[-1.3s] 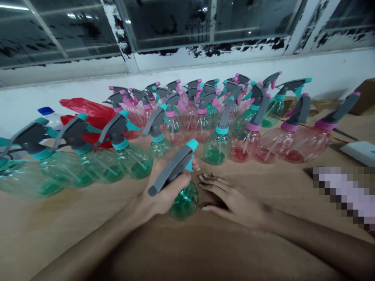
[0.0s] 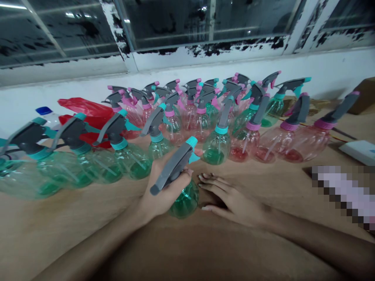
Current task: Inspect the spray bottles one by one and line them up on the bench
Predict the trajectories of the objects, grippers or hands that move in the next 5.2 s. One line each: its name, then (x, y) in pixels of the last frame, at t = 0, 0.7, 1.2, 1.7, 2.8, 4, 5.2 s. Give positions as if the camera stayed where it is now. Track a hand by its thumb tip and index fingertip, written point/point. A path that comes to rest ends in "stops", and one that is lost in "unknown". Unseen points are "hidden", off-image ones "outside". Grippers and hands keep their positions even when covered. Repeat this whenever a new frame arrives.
green spray bottle with teal collar: (182, 187) (182, 187) (183, 187) (181, 191) (183, 188) (190, 147) (189, 142)
left hand: (189, 171)/(194, 171) (190, 173)/(193, 170) (191, 170)/(197, 166) (187, 171)/(196, 169) (189, 167)/(190, 169) (177, 203)/(184, 183) (226, 158)/(205, 134)
right hand: (206, 211)/(199, 186) (206, 211)/(198, 185) (206, 211)/(198, 186) (206, 210)/(199, 184) (204, 214)/(200, 180) (183, 157)/(200, 139) (242, 147)/(241, 146)

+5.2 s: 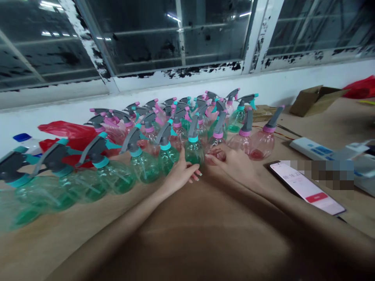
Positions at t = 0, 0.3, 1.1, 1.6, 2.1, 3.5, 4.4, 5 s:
green spray bottle with teal collar: (194, 149) (194, 149) (196, 164) (188, 211) (180, 207) (165, 198) stops
left hand: (199, 165)/(183, 146) (199, 167)/(183, 148) (184, 183)/(183, 170) (208, 202)/(202, 169) (190, 191)/(199, 173) (173, 184)/(178, 181) (175, 185)/(178, 182) (176, 185)/(187, 171)
right hand: (211, 155)/(212, 153) (206, 154)/(208, 147) (191, 169)/(202, 154) (177, 239)/(180, 199) (165, 239)/(176, 193) (197, 206)/(190, 183) stops

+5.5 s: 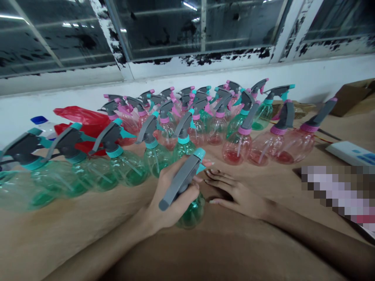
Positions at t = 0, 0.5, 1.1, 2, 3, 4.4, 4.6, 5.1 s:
left hand: (196, 185)/(203, 177) (194, 183)/(198, 183) (194, 183)/(200, 181) (196, 184)/(199, 181) (195, 183)/(198, 181) (199, 179)/(200, 176) stops

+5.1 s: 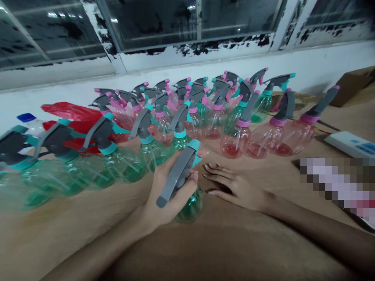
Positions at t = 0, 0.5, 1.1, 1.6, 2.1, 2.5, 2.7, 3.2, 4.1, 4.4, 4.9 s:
green spray bottle with teal collar: (186, 194) (186, 194) (184, 200) (187, 195) (186, 195) (186, 195) (186, 195) (187, 195) (185, 200) (186, 196) (198, 182)
left hand: (195, 173)/(196, 172) (194, 174)/(195, 172) (192, 184)/(204, 180) (195, 174)/(197, 172) (195, 175)/(198, 169) (194, 175)/(198, 174) (195, 174)/(199, 174) (195, 175)/(198, 175) (193, 179)/(199, 177) (195, 175)/(201, 169) (208, 162)/(212, 150)
right hand: (213, 195)/(203, 175) (213, 195)/(203, 174) (213, 195)/(203, 175) (214, 195)/(203, 174) (213, 195)/(203, 174) (213, 195)/(203, 174) (213, 195)/(203, 174) (213, 195)/(204, 174) (213, 195)/(203, 175) (213, 195)/(203, 172) (213, 218)/(208, 176)

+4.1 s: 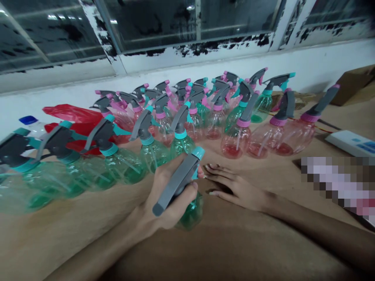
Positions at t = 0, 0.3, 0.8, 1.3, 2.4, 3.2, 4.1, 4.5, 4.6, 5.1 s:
green spray bottle with teal collar: (187, 201) (188, 197) (200, 183) (218, 160) (210, 141) stops
pink spray bottle with pink collar: (237, 137) (237, 137) (237, 137) (237, 137) (237, 137) (239, 134) (191, 216) (171, 208) (159, 205) (158, 201)
left hand: (194, 180)/(201, 178) (197, 176)/(202, 170) (209, 162)/(213, 151) (235, 155)/(225, 129) (203, 166)/(210, 163) (229, 168)/(234, 168) (205, 195)/(207, 170) (175, 187)/(185, 171) (168, 182)/(179, 164) (164, 179)/(177, 165)
right hand: (214, 195)/(204, 176) (214, 196)/(204, 173) (214, 219)/(209, 176) (220, 174)/(225, 152) (216, 145)/(223, 128) (234, 135)/(244, 126) (173, 247)/(185, 196) (165, 237)/(171, 188) (182, 222)/(179, 185) (194, 210)/(187, 186)

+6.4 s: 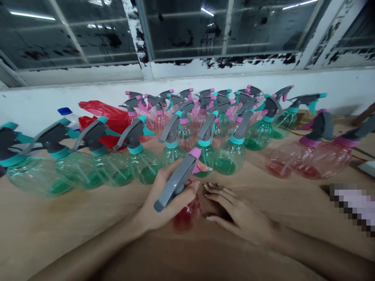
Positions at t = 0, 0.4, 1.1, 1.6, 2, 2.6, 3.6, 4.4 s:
left hand: (197, 183)/(206, 173) (194, 184)/(200, 190) (197, 181)/(207, 171) (195, 184)/(204, 176) (197, 185)/(207, 170) (198, 185)/(207, 176) (196, 181)/(198, 179) (194, 182)/(196, 181)

